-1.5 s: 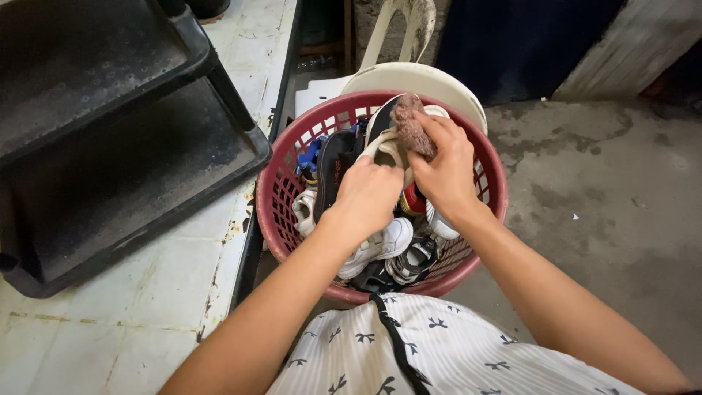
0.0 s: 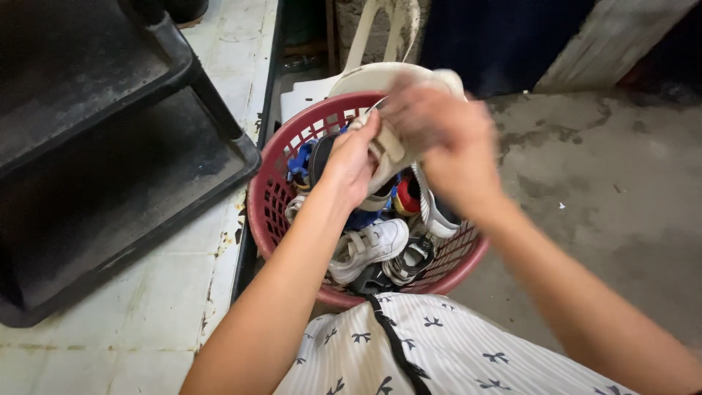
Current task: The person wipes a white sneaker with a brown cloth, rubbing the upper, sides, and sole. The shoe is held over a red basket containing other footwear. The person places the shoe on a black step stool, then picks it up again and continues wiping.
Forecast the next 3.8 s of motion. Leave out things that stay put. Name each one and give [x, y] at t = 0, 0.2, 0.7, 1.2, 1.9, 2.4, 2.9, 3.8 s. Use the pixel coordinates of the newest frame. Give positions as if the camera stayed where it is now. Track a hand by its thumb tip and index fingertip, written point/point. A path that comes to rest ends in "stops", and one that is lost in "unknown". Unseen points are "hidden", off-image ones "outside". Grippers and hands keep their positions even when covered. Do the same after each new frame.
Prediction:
white sneaker: [391, 140] [379, 109] [365, 129] [348, 146] [292, 157] [281, 148] [303, 163] [370, 181]
brown cloth: [408, 112] [386, 148] [391, 148] [432, 87] [423, 64] [319, 124] [371, 123] [302, 147]
left hand: [373, 112]/[385, 119] [350, 95]/[366, 98] [351, 111]/[368, 116] [366, 139]/[366, 134] [325, 148]/[320, 154] [332, 162]/[325, 149] [353, 168]/[347, 168] [382, 208]/[388, 207]
right hand: [434, 138]/[406, 114] [409, 193]/[382, 156] [410, 187]/[387, 148] [441, 89]/[452, 63] [428, 91]/[465, 44] [313, 181]/[332, 131] [404, 77]/[412, 74] [289, 116]/[300, 127]

